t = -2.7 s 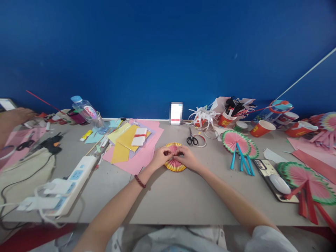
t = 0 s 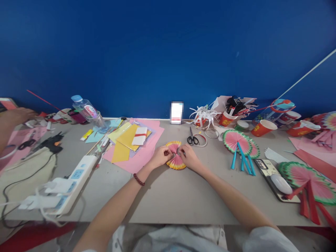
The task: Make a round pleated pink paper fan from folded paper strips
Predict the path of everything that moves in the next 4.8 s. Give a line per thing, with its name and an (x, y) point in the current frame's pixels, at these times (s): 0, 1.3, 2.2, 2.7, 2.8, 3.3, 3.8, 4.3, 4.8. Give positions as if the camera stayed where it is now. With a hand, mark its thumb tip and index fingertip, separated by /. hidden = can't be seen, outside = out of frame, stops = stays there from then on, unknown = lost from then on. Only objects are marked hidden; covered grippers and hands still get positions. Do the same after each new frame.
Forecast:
left hand: (171, 155)/(171, 157) (171, 151)/(172, 153) (171, 154)/(174, 152) (173, 154)/(174, 155) (174, 154)/(174, 155) (173, 154)/(173, 155) (176, 154)/(178, 155) stops
right hand: (182, 152)/(180, 154) (180, 152)/(179, 155) (182, 153)/(179, 155) (178, 153)/(177, 153) (178, 153)/(177, 153) (179, 154)/(180, 156) (179, 154)/(177, 154) (178, 157)/(177, 159) (176, 156)/(176, 159)

